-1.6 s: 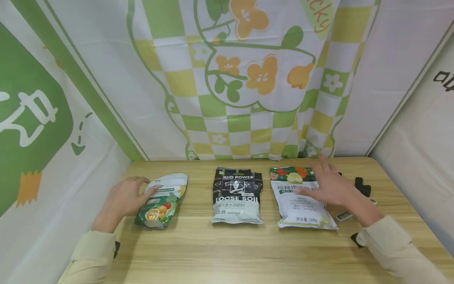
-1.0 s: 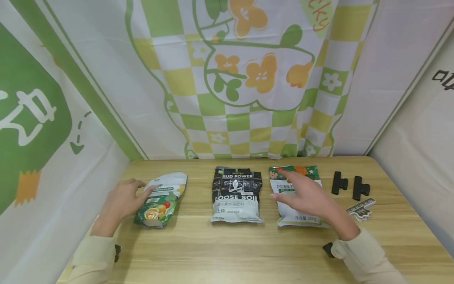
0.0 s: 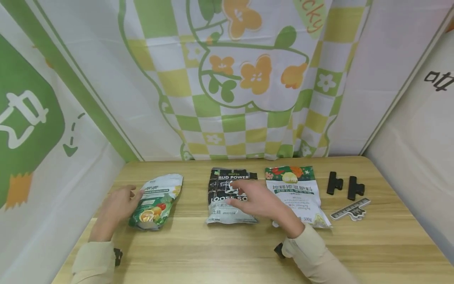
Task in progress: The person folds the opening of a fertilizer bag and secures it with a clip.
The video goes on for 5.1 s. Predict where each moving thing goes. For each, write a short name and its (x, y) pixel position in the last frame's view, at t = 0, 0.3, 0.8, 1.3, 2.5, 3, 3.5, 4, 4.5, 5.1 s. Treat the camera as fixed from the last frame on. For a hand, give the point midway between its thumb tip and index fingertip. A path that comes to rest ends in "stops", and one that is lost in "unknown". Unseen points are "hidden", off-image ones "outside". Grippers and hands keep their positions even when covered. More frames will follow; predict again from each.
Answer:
green and white fertilizer bag: (156, 202) (156, 202) (156, 202) (156, 202) (157, 202) (157, 202) (157, 202) (156, 203) (156, 200) (166, 197)
left hand: (136, 188) (134, 190) (134, 189) (131, 189) (136, 195) (138, 199) (140, 201) (139, 199) (141, 195) (149, 190)
right hand: (221, 192) (208, 193) (188, 192) (181, 201) (161, 204) (159, 204) (158, 203) (157, 202) (159, 200) (170, 197)

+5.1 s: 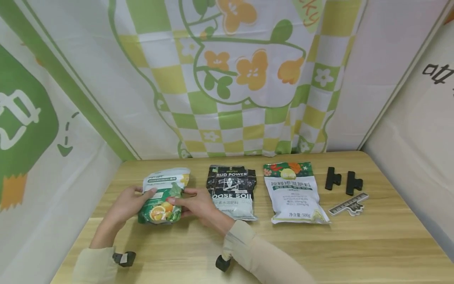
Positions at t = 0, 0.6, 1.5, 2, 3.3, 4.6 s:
green and white fertilizer bag: (163, 196) (179, 195) (205, 200) (215, 202) (235, 212) (232, 216)
left hand: (146, 189) (162, 189) (185, 197) (196, 203) (219, 217) (215, 209)
right hand: (167, 196) (188, 194) (216, 203) (227, 209) (246, 223) (244, 207)

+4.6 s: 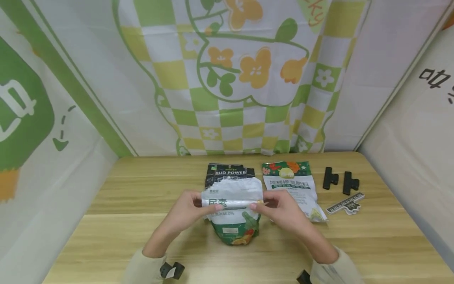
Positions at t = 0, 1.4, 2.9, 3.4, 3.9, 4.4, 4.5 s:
green and white fertilizer bag: (233, 213) (234, 217) (235, 220) (234, 222) stops

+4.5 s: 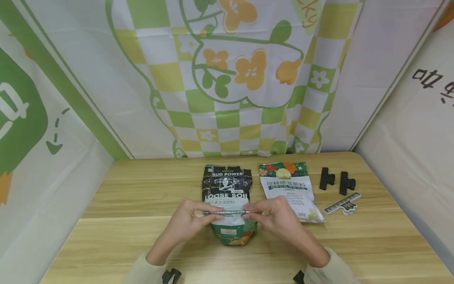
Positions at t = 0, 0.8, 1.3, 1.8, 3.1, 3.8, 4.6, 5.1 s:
green and white fertilizer bag: (233, 225) (233, 226) (235, 227) (236, 229) (238, 231) stops
right hand: (237, 213) (237, 208) (239, 210) (243, 212) (255, 213) (249, 209) (273, 197) (300, 196)

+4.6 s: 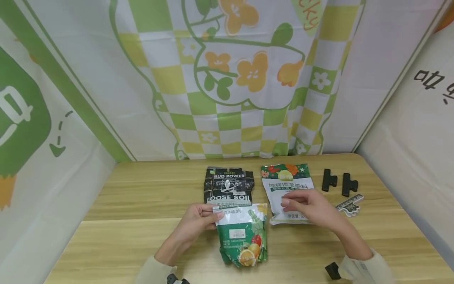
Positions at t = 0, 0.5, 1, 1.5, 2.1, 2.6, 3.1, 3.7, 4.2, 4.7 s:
long white piano-key clip: (348, 204) (348, 204) (348, 204) (348, 204) (344, 204) (344, 205) (344, 200) (342, 193) (330, 184) (320, 183)
right hand: (275, 199) (303, 198) (324, 193) (337, 196) (340, 206) (341, 209) (343, 202) (338, 197) (328, 190) (323, 183)

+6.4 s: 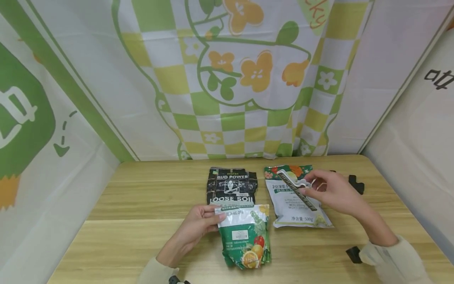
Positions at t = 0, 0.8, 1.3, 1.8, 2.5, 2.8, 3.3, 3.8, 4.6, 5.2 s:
long white piano-key clip: (297, 189) (284, 192) (269, 195) (259, 199) (254, 201) (249, 200) (245, 198) (244, 200) (245, 205) (245, 210)
right hand: (293, 186) (275, 188) (262, 192) (251, 195) (244, 196) (240, 195) (236, 193) (234, 194) (234, 199) (235, 200)

